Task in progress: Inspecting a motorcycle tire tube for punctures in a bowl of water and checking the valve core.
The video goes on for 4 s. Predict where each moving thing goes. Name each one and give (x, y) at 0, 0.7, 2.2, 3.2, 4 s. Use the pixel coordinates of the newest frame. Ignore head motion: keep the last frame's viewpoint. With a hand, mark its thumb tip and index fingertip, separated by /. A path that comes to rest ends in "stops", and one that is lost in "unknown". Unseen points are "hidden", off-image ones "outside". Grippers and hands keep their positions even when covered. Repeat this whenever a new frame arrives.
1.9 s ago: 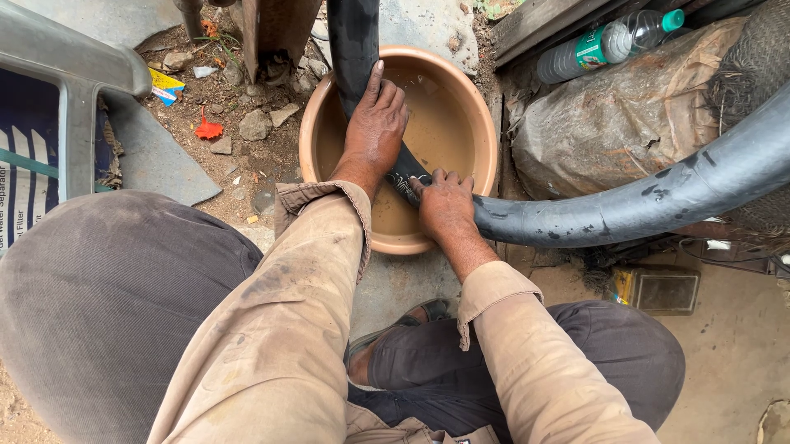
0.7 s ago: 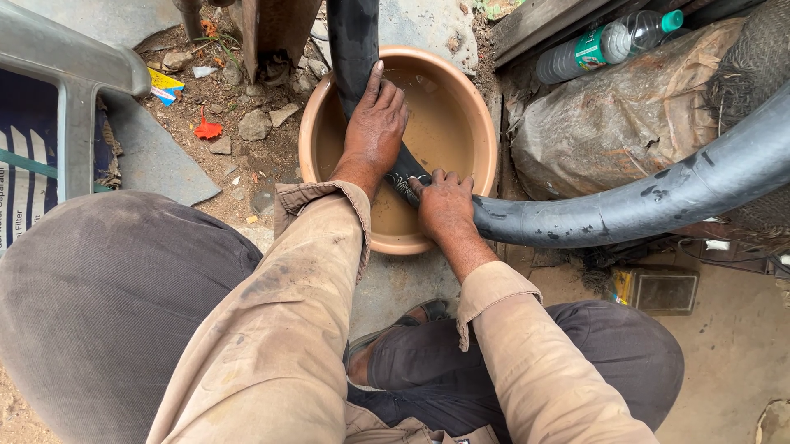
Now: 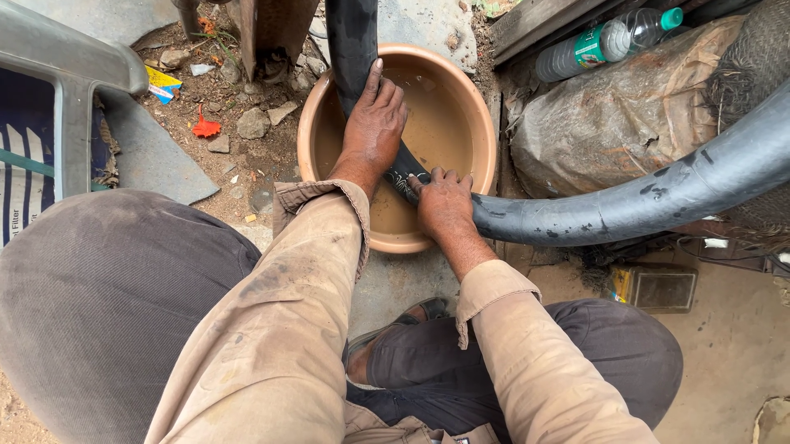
left hand: (391, 120)/(388, 101) (389, 121)/(385, 101) (385, 119)/(382, 99) (386, 119)/(383, 98) (373, 132)/(373, 110)
right hand: (430, 206)/(410, 178) (428, 208)/(408, 178) (424, 208)/(404, 177) (425, 207)/(404, 178) (413, 216)/(394, 190)

